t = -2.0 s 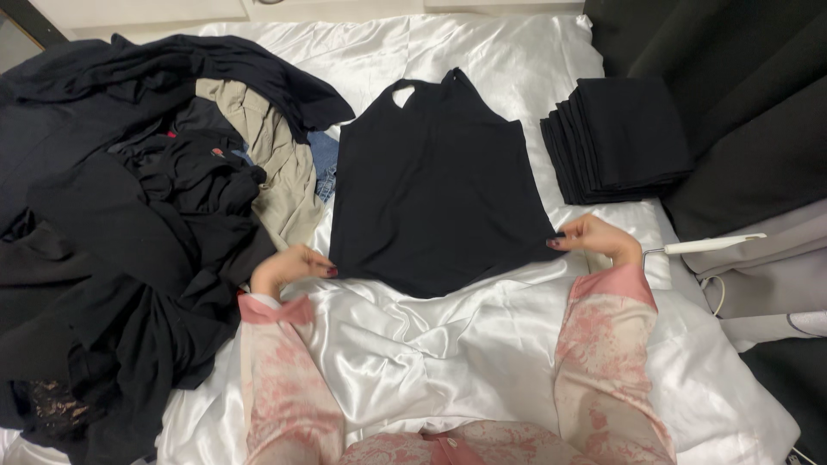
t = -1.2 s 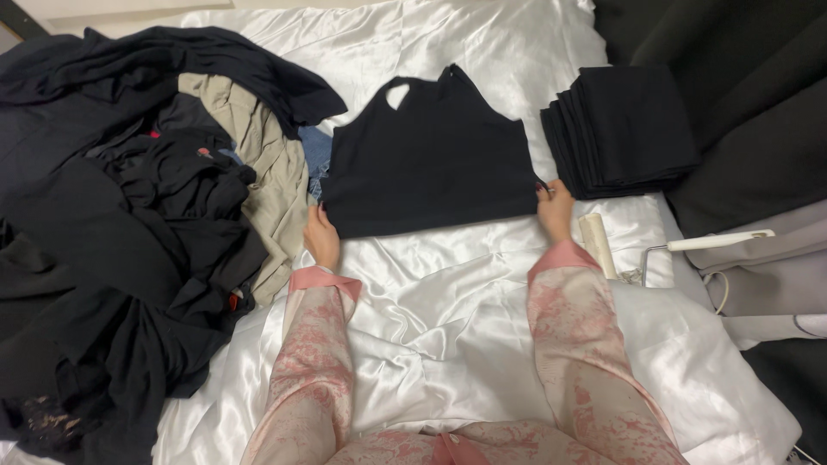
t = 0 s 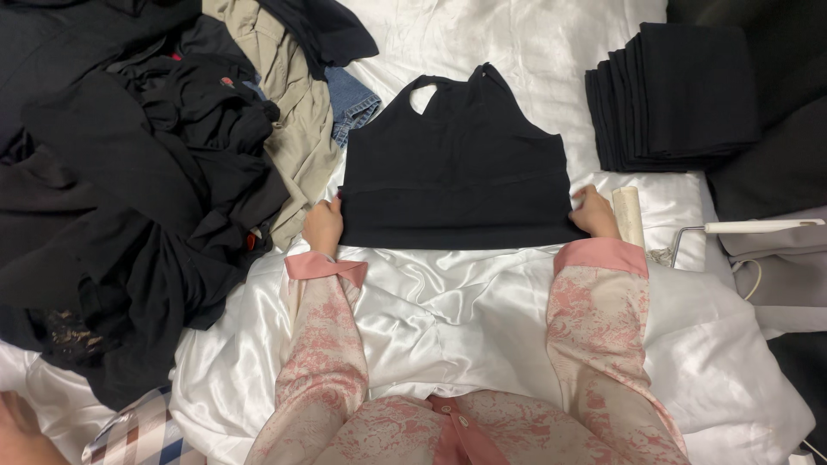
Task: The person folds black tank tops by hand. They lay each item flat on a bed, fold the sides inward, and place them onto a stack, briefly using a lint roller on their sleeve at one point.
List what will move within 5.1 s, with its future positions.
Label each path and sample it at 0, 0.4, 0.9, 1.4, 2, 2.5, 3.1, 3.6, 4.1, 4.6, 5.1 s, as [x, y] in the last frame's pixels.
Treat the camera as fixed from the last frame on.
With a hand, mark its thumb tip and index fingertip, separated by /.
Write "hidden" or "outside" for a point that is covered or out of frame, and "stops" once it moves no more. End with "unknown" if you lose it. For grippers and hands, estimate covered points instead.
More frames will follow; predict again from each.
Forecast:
black tank top: [456, 171] [450, 168] [455, 169] [458, 166] [460, 136] [453, 115] [453, 121] [455, 123] [457, 120] [457, 120] [453, 126]
left hand: [337, 198]/[332, 209] [342, 191]/[333, 188] [356, 190]/[344, 189] [353, 191]/[346, 191] [329, 71]/[332, 70] [346, 115]/[334, 104] [346, 173]/[343, 180] [354, 174]/[337, 158] [389, 160]/[391, 138] [422, 170]/[413, 146] [355, 169]/[342, 159]
right hand: [572, 216]/[577, 197] [549, 178]/[559, 164] [542, 176]/[555, 176] [546, 173]/[556, 170] [595, 74]/[605, 82] [556, 113]/[559, 100] [557, 164]/[567, 174] [560, 163]/[569, 165] [544, 149]/[553, 130] [470, 169]/[473, 143] [557, 162]/[575, 159]

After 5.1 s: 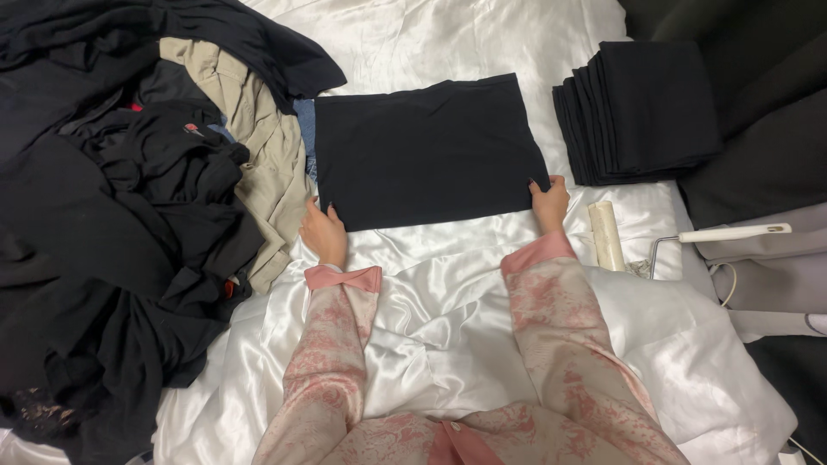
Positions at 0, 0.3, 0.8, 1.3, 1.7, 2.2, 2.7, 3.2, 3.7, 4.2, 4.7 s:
black tank top: [428, 155] [434, 166] [433, 184] stops
left hand: [331, 206]/[316, 198] [319, 217]/[308, 209] [411, 183]/[405, 157] [361, 158]/[348, 138] [431, 146]/[425, 121] [381, 140]/[371, 118] [349, 184]/[336, 163] [406, 243]/[401, 217] [361, 262]/[367, 228] [412, 201]/[418, 187] [425, 158]/[431, 148]
right hand: [534, 182]/[551, 178] [545, 202]/[560, 193] [408, 185]/[402, 166] [506, 149]/[516, 125] [432, 137]/[437, 112] [481, 125]/[489, 101] [528, 166]/[543, 146] [451, 231]/[458, 197] [503, 257]/[497, 210] [364, 284]/[342, 274] outside

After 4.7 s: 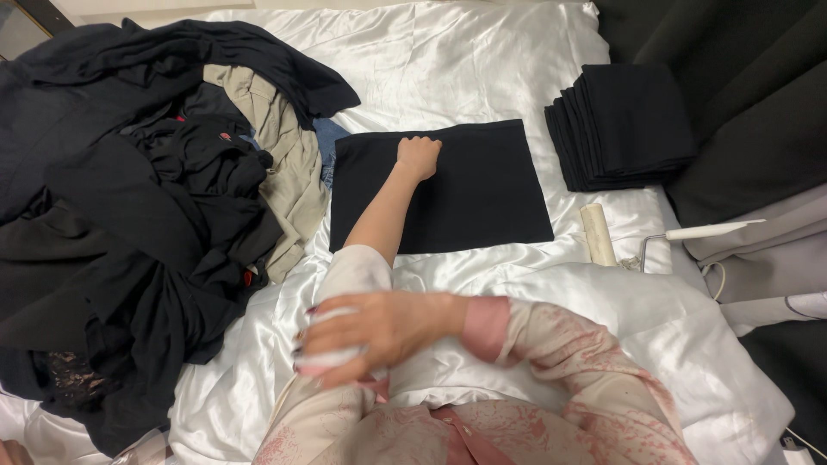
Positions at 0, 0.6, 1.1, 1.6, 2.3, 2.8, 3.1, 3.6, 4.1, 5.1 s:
black tank top: [441, 187] [441, 187] [441, 187] [441, 187] [441, 187] [441, 187] [441, 187] [441, 180] [449, 164] [451, 186]
left hand: [427, 159]/[432, 151] [463, 148]/[452, 101] [530, 205]/[542, 171] [593, 364]/[640, 380] [605, 370]/[644, 373] [369, 255]/[386, 221] [338, 258]/[360, 225] [320, 209]/[330, 196] [358, 110]/[357, 120] [440, 148]/[427, 124]
right hand: [345, 387]/[306, 385] [456, 75]/[464, 74] [451, 71]/[457, 40] [451, 99]/[437, 78] [451, 151]/[445, 151] [517, 240]/[491, 213] [545, 239]/[522, 216] [575, 192]/[556, 180] [556, 102]/[557, 93] [474, 134]/[478, 118]

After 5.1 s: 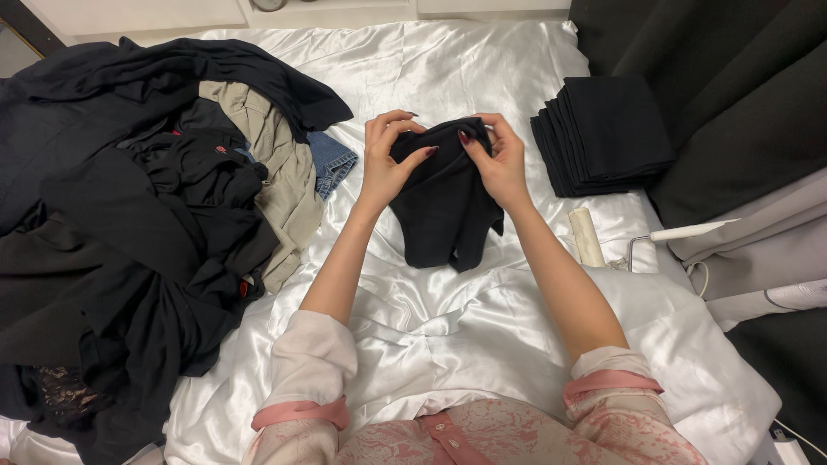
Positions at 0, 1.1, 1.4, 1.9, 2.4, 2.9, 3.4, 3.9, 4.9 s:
black tank top: [443, 191] [395, 195] [415, 210] [407, 178] [439, 188] [450, 218] [427, 59] [432, 176] [432, 198]
left hand: [431, 151]/[419, 128] [420, 153]/[397, 137] [416, 147]/[395, 133] [419, 137]/[395, 121] [367, 151]/[353, 141] [368, 178]/[354, 175] [363, 86]/[359, 84] [376, 246]/[383, 236] [393, 227]/[376, 214]
right hand: [464, 137]/[467, 123] [441, 204]/[431, 161] [428, 206]/[430, 161] [441, 202]/[443, 189] [492, 143]/[496, 135] [520, 174]/[509, 170] [507, 71]/[505, 73] [490, 229]/[483, 225] [481, 226]/[492, 221]

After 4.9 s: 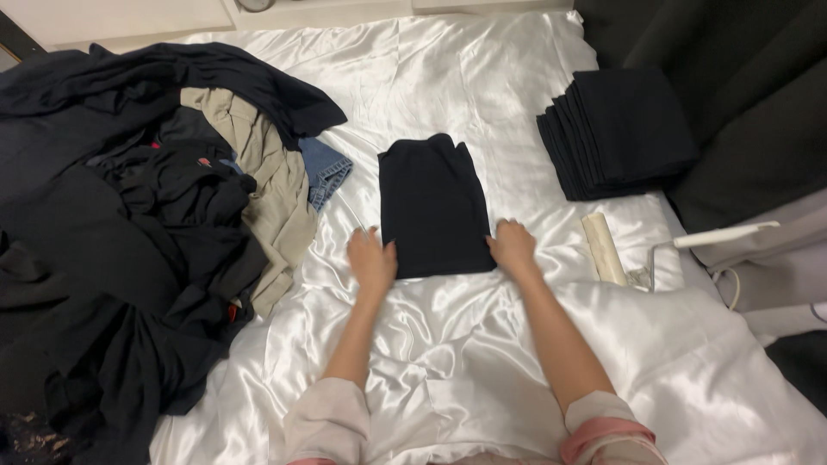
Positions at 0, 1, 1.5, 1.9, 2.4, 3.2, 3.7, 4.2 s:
black tank top: [434, 209] [434, 215] [434, 215] [434, 215] [434, 215] [434, 215] [434, 215] [442, 233]
left hand: [393, 245]/[374, 231] [411, 222]/[402, 198] [412, 224]/[403, 199] [412, 222]/[402, 198] [413, 224]/[403, 199] [416, 241]/[409, 216] [381, 293]/[406, 259] [381, 286]/[385, 283]
right hand: [488, 239]/[499, 234] [441, 149]/[454, 142] [403, 142]/[398, 130] [377, 158]/[381, 158] [420, 132]/[426, 136] [435, 220]/[435, 192] [504, 237]/[481, 210] [512, 263]/[482, 260]

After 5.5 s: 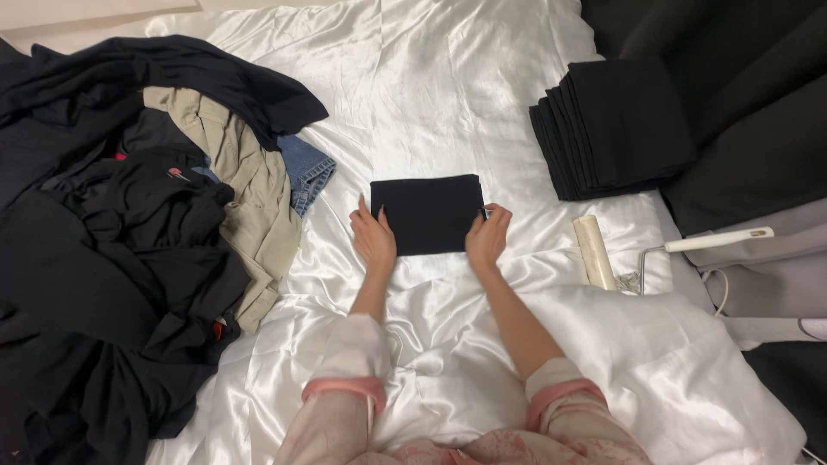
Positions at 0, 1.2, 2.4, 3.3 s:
black tank top: [428, 214] [428, 219] [645, 60] [624, 113]
left hand: [381, 211]/[363, 197] [389, 232]/[371, 222] [623, 89]/[582, 67] [586, 201]/[605, 154]
right hand: [481, 220]/[487, 213] [468, 211]/[483, 205] [673, 110]/[675, 89] [659, 159]/[692, 149]

